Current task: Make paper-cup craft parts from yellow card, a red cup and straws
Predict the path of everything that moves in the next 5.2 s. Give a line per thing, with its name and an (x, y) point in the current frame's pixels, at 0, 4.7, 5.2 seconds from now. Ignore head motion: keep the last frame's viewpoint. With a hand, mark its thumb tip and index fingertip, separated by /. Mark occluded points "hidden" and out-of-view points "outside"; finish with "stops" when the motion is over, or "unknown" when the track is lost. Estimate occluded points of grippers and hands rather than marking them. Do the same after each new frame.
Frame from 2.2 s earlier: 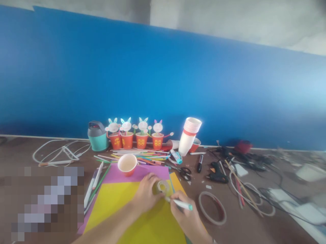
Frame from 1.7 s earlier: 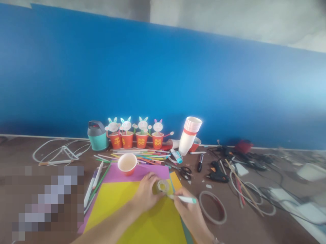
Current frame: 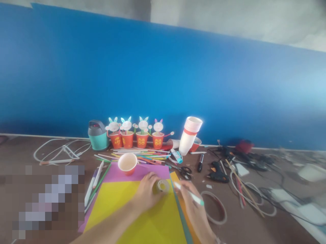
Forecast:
white marker with teal end: (190, 194) (144, 182) (146, 176)
right hand: (180, 189)/(178, 189) (153, 193)/(151, 191) (151, 186)/(151, 184)

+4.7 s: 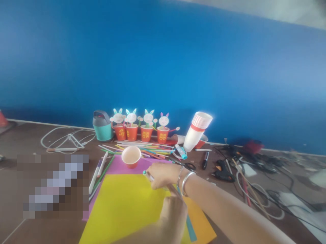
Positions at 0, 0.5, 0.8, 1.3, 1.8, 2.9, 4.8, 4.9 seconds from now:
white marker with teal end: (148, 176) (151, 170) (152, 166) (156, 163) (158, 162) (175, 163) (198, 165) (198, 165)
right hand: (157, 187)/(154, 185) (155, 180)/(155, 177) (156, 177)/(157, 174) (158, 173)/(161, 171) (159, 169)/(161, 169) (172, 168)/(171, 169) (189, 163)/(183, 169) (190, 162)/(183, 164)

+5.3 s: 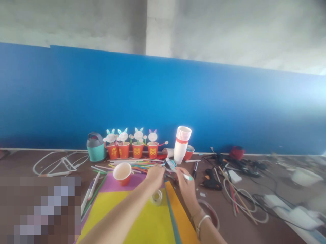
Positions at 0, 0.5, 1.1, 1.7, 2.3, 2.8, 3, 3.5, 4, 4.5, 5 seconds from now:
small clear tape roll: (157, 197) (157, 197) (157, 197) (158, 204) (144, 202) (147, 211) (157, 218) (159, 216) (159, 217) (159, 217) (157, 214)
white marker with teal end: (182, 175) (183, 179) (178, 188) (174, 186) (170, 185) (169, 183) stops
left hand: (165, 178)/(165, 173) (167, 170)/(166, 167) (167, 171)/(165, 174) (163, 216)/(161, 183) (145, 205)/(139, 187) (143, 220)/(147, 192) (153, 232)/(157, 197) (161, 236)/(158, 196) (155, 232)/(157, 212) (156, 228)/(157, 211) (156, 225)/(155, 210)
right hand: (177, 171)/(174, 171) (179, 176)/(177, 178) (172, 183)/(169, 182) (171, 188)/(164, 184) (168, 198)/(161, 186) (165, 191)/(161, 183) (166, 193)/(160, 182) stops

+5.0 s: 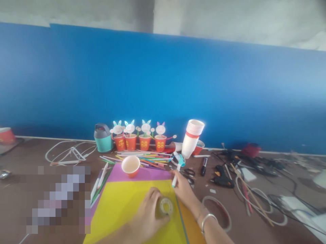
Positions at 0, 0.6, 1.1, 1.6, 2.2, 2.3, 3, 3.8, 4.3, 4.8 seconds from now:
white marker with teal end: (176, 176) (182, 173) (182, 177) (176, 176) (174, 168) (174, 169) hidden hidden hidden hidden
white marker with reddish tip: (103, 175) (103, 175) (103, 175) (103, 175) (103, 175) (104, 173) (110, 164) (149, 177) (154, 170) (160, 173)
left hand: (165, 218)/(164, 203) (166, 220)/(165, 202) (168, 214)/(163, 205) (167, 220)/(166, 201) (126, 177)/(124, 185) (111, 169)/(107, 175) (109, 167)/(107, 171) (146, 181)/(151, 179) (148, 174)/(153, 172) (154, 175)/(161, 173)
right hand: (174, 185)/(168, 174) (175, 175)/(174, 176) (183, 170)/(175, 174) (172, 181)/(171, 170) (177, 180)/(172, 174) (177, 179)/(172, 175) (171, 172)/(167, 173) (165, 162)/(162, 163) (171, 169)/(172, 171) (171, 170)/(169, 174)

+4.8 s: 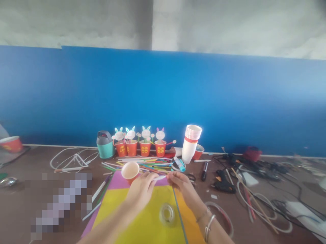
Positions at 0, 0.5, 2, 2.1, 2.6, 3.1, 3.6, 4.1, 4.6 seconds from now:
white marker with purple end: (98, 191) (98, 191) (168, 178) (171, 177) (174, 177) (182, 185) (182, 190) (178, 197) (178, 189)
white marker with reddish tip: (160, 178) (162, 181) (161, 171) stops
left hand: (154, 180)/(161, 179) (155, 184)/(164, 183) (161, 182)/(166, 173) (163, 184)/(170, 177) (165, 186)/(169, 183) (170, 236)/(167, 210) (166, 233)/(165, 208) (165, 228)/(164, 213) (166, 229)/(166, 212)
right hand: (170, 175)/(169, 179) (167, 178)/(167, 184) (173, 167)/(167, 177) (170, 168)/(168, 179) (167, 170)/(170, 182) (177, 180)/(176, 189) (174, 188)/(178, 195) (172, 206)/(175, 208) (178, 198)/(181, 205)

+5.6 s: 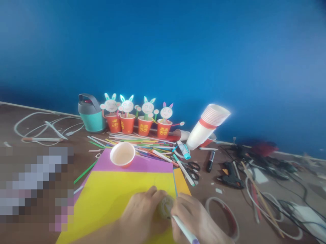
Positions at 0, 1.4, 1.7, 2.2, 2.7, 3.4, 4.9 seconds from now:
white marker with purple end: (185, 230) (175, 192) (181, 196) (184, 218) (170, 190) (189, 189) outside
left hand: (163, 223)/(166, 202) (164, 222)/(165, 203) (163, 221)/(165, 204) (163, 220)/(165, 205) (164, 221)/(164, 205) (165, 230)/(166, 204) (168, 243)/(162, 216)
right hand: (180, 212)/(177, 225) (173, 200)/(176, 201) (175, 201)/(177, 205) (176, 209)/(178, 219) (170, 198)/(172, 202) (183, 182)/(179, 185) (181, 232)/(180, 243)

